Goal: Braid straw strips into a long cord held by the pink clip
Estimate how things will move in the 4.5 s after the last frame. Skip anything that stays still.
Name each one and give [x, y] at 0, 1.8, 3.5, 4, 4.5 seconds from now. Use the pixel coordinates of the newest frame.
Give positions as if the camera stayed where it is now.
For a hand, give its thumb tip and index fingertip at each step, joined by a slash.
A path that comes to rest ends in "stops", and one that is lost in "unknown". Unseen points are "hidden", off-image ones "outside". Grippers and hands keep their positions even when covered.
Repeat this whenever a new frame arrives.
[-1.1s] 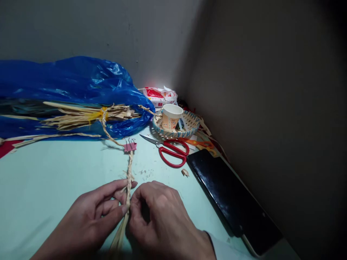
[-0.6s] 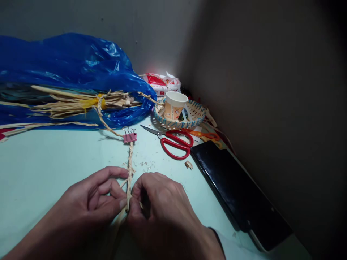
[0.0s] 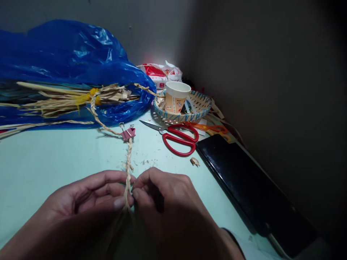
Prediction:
braided straw cord with loose strips: [128, 181] [130, 181] [126, 178] [123, 180] [129, 172]
left hand: [128, 196]/[124, 177] [140, 198]/[129, 208] unknown
right hand: [138, 192]/[132, 202] [136, 200]/[136, 201] [113, 225]/[134, 204] [117, 212]/[134, 200] [127, 217]/[129, 218]

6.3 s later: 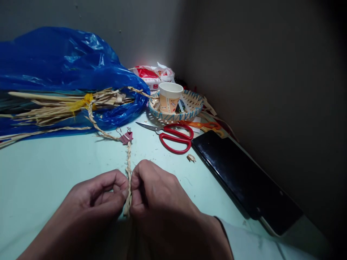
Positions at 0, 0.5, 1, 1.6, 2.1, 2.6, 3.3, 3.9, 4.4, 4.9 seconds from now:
braided straw cord with loose strips: [130, 181] [130, 177] [128, 180] [128, 181] [123, 181] [132, 178] [120, 184] [119, 187] [125, 182] [126, 177]
left hand: [138, 192]/[125, 199] [138, 188]/[130, 198] [137, 189]/[127, 199] [135, 189]/[130, 190] [137, 196]/[129, 202] [128, 215]/[125, 235] [126, 188]/[121, 188] [127, 198]/[121, 199] [131, 189]/[129, 188] [128, 189]/[127, 189]
right hand: [137, 191]/[137, 189] [133, 190]/[132, 181] [142, 193]/[137, 185] [134, 200]/[137, 201] [131, 197]/[139, 201] [138, 192]/[141, 191] [126, 199]/[134, 205] [115, 207]/[136, 195] [125, 202]/[135, 197] [129, 200]/[136, 190]

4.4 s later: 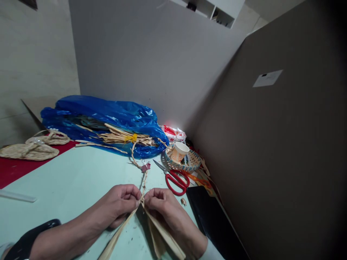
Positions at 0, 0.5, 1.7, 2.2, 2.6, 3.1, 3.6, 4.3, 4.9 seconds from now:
right hand: [143, 203]/[146, 206] [144, 205]/[146, 203] [145, 206]/[147, 204] [142, 198]/[145, 202] [143, 201]/[146, 203] [141, 196]/[146, 204] [144, 198]/[146, 203] [140, 204]/[143, 207] [143, 201]/[144, 206]

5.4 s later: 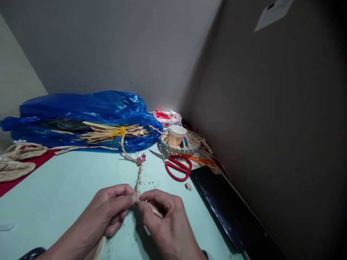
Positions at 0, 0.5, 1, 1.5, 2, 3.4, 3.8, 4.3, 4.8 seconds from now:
left hand: [143, 192]/[133, 206] [145, 198]/[137, 212] [141, 193]/[134, 207] [141, 195]/[135, 208] [144, 203]/[132, 218] unknown
right hand: [140, 203]/[137, 208] [138, 227]/[129, 224] [149, 190]/[154, 206] [148, 211]/[148, 229] [137, 199]/[137, 207] [134, 199]/[141, 203] [140, 203]/[136, 210] [148, 208]/[142, 220] [134, 232]/[130, 237]

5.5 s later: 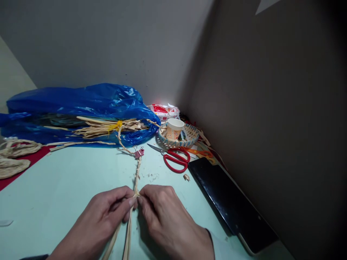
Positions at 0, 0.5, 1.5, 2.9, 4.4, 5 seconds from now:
left hand: [141, 198]/[132, 215] [143, 200]/[138, 215] [133, 212]/[134, 225] [142, 200]/[131, 208] [141, 202]/[130, 209] [141, 196]/[135, 207]
right hand: [142, 200]/[146, 215] [134, 193]/[139, 199] [136, 195]/[141, 198] [146, 205]/[147, 217] [135, 221]/[132, 226] [129, 202]/[137, 214]

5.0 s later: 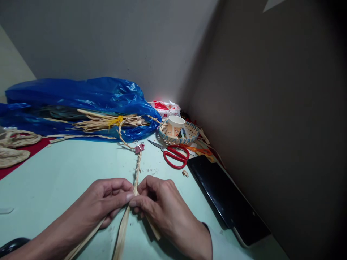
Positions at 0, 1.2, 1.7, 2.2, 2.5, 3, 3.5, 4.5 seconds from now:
right hand: [129, 194]/[136, 206] [134, 197]/[132, 205] [126, 198]/[136, 199] [141, 200]/[138, 209] [146, 203]/[146, 215] [126, 223]/[125, 230] [130, 196]/[134, 213] [133, 196]/[125, 216]

